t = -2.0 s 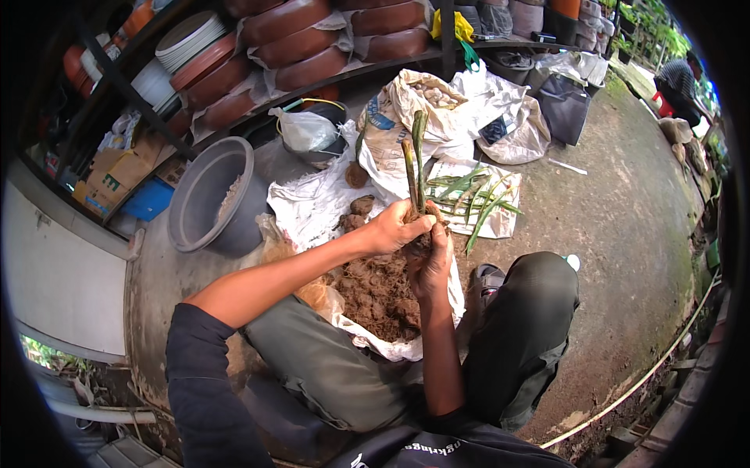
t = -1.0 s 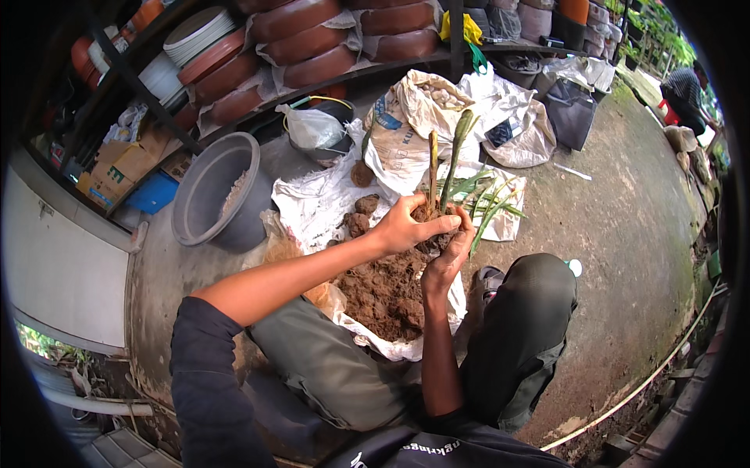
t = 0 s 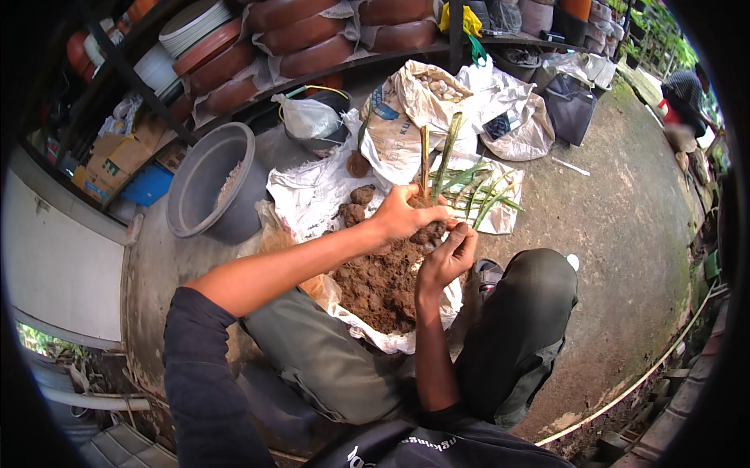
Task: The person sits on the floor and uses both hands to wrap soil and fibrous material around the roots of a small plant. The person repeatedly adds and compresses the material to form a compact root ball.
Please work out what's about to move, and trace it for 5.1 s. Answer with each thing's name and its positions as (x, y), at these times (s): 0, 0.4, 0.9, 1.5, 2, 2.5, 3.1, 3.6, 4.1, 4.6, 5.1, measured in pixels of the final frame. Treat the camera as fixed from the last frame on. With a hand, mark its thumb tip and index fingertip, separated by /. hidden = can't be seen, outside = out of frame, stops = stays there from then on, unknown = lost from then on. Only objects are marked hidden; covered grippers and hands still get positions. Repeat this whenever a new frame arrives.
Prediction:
small plant with soil root ball: (429, 205) (405, 195) (390, 189) (397, 185) (400, 193) (369, 169) (374, 159) (382, 140) (385, 169) (385, 162) (354, 172)
left hand: (445, 210)/(442, 203) (417, 184)/(426, 176) (407, 182)/(402, 180) (409, 171)/(413, 178) (419, 197)/(419, 191) (381, 152)/(382, 158) (390, 144)/(375, 150) (396, 124)/(388, 127) (402, 163)/(385, 157) (407, 157)/(394, 154) (376, 168)/(361, 166)
right hand: (462, 226)/(449, 224) (398, 224)/(427, 202) (392, 224)/(411, 202) (406, 221)/(421, 201) (421, 226)/(426, 215) (403, 273)/(423, 265) (395, 316)/(406, 293) (393, 317)/(412, 302) (395, 298)/(416, 294) (389, 276)/(393, 279) (400, 255)/(402, 249)

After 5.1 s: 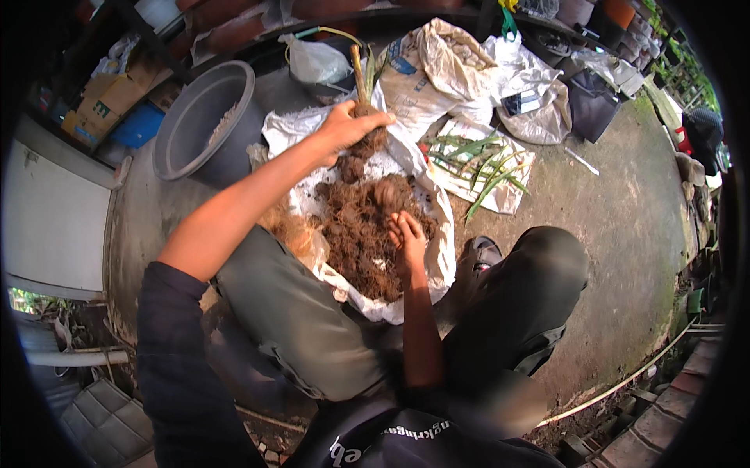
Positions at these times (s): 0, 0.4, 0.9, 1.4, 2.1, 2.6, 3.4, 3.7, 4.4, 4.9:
small plant with soil root ball: (367, 122) (358, 120) (379, 116) (399, 118) (405, 126) (395, 132) (425, 186) (432, 201) (422, 202) (421, 200)
left hand: (393, 120)/(374, 116) (383, 118)/(369, 114) (404, 121)/(391, 115) (426, 126)/(408, 114) (424, 113)/(421, 121) (424, 129)/(414, 130) (441, 216)/(438, 179) (434, 240)/(440, 198) (421, 240)/(429, 189) (424, 239)/(435, 194)
right hand: (400, 218)/(402, 212) (368, 284)/(395, 258) (368, 282)/(384, 256) (369, 283)/(375, 263) (378, 255)/(384, 252) (386, 223)/(387, 220) (447, 195)/(435, 187) (453, 199)/(428, 184) (440, 187)/(414, 175) (457, 182)/(417, 178)

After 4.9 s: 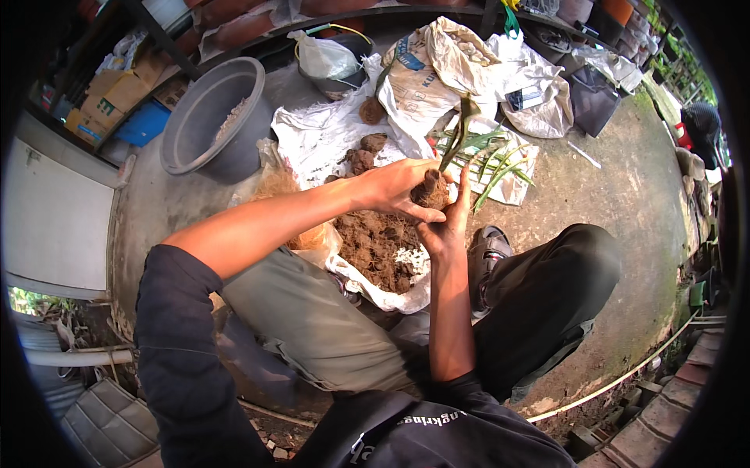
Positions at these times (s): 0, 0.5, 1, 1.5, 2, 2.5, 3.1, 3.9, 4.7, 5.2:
small plant with soil root ball: (432, 187) (422, 167) (424, 176) (427, 173) (431, 179) (432, 181) (435, 185) (435, 175) (435, 140) (463, 130)
left hand: (437, 224)/(446, 182) (434, 200)/(436, 165) (449, 157)/(452, 178) (439, 152)/(436, 166) (444, 141)/(446, 157) (439, 164)/(437, 182) (451, 161)/(458, 173) (451, 152)/(453, 161) (451, 113)/(446, 135) (485, 110)/(470, 125)
right hand: (466, 170)/(427, 167) (464, 171)/(429, 163) (444, 185)/(442, 166) (466, 181)/(439, 160) (462, 188)/(444, 166) (468, 183)/(442, 177) (456, 191)/(454, 177) (442, 183)/(455, 170) (586, 179)/(598, 160) (530, 49)/(534, 37)

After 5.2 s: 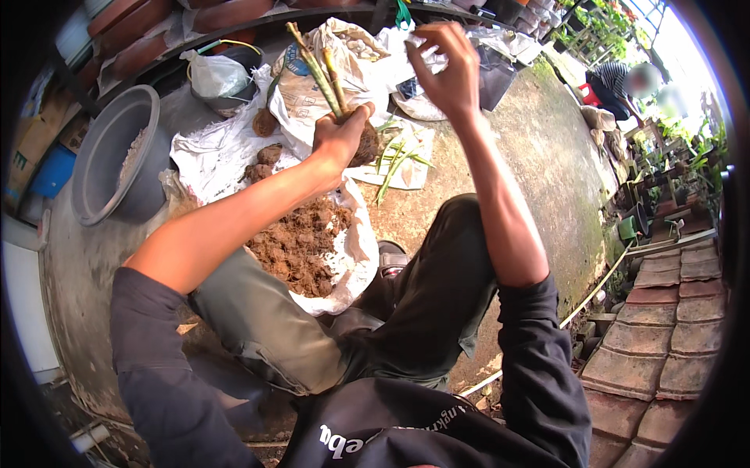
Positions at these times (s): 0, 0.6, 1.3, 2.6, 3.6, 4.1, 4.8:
small plant with soil root ball: (354, 131) (337, 126) (315, 138) (343, 144) (368, 123) (376, 123) (383, 123)
left hand: (373, 109)/(360, 124) (347, 99)/(344, 114) (331, 121)/(323, 136) (345, 121)/(357, 139) (380, 115)/(381, 127) (393, 122)/(386, 119) (386, 104)/(398, 125)
right hand: (417, 44)/(422, 33) (433, 129)/(442, 119) (449, 93)/(446, 92) (360, 136)/(357, 131) (393, 127)/(378, 119) (396, 125)/(378, 117) (394, 117)/(397, 117)

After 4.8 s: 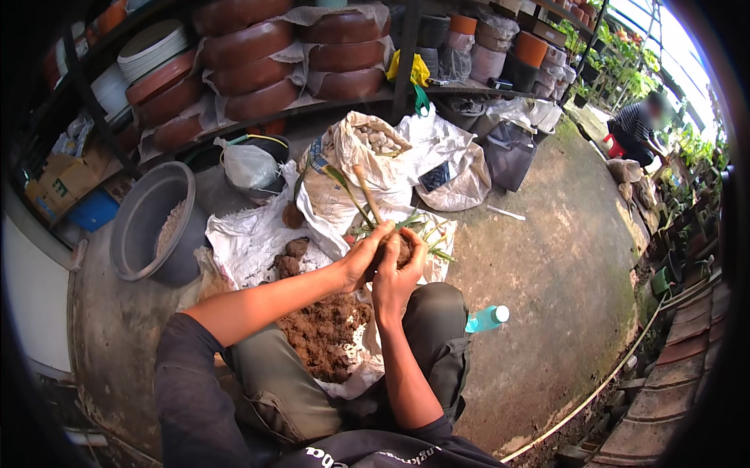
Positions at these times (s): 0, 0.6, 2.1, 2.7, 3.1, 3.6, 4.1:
small plant with soil root ball: (389, 240) (367, 246) (371, 232) (356, 249) (353, 246) (348, 250) (348, 218)
left hand: (391, 222)/(406, 237) (376, 230)/(390, 243) (386, 242)/(376, 225) (364, 256)/(366, 225) (363, 243)/(364, 218) (361, 249)/(362, 223) (372, 236)/(364, 215)
right hand: (396, 236)/(402, 232) (383, 238)/(374, 236) (377, 253)/(373, 251) (330, 339)/(347, 316) (331, 340)/(333, 323) (334, 338)/(333, 326) (322, 314)/(328, 297)

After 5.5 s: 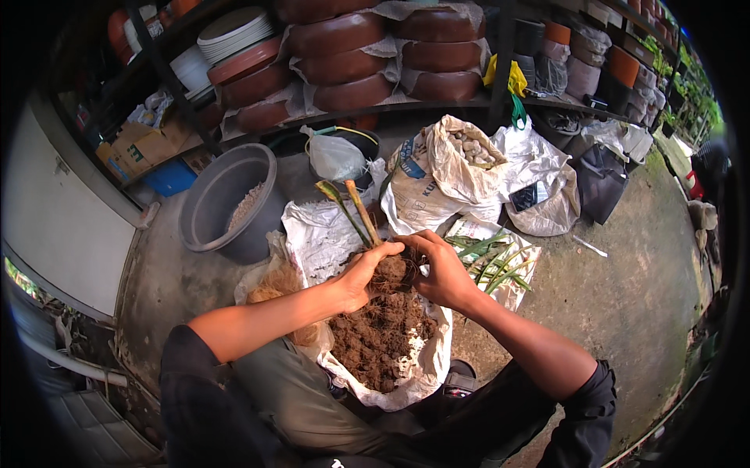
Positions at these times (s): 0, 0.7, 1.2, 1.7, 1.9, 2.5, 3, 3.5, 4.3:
small plant with soil root ball: (386, 262) (398, 241) (396, 241) (384, 241) (381, 241) (383, 246) (386, 240) (381, 246) (372, 239)
left hand: (396, 241)/(408, 254) (402, 225)/(420, 228) (399, 226)/(421, 227) (394, 229)/(417, 224) (394, 231)/(417, 227) (398, 234)/(417, 237) (396, 229)/(417, 230) (382, 215)/(406, 226) (367, 215)/(389, 225)
right hand: (413, 273)/(399, 239) (434, 252)/(414, 214) (393, 261)/(414, 211) (382, 266)/(402, 212) (383, 262)/(398, 215) (379, 267)/(396, 239) (380, 260)/(397, 230) (375, 256)/(394, 220) (361, 251)/(377, 224)

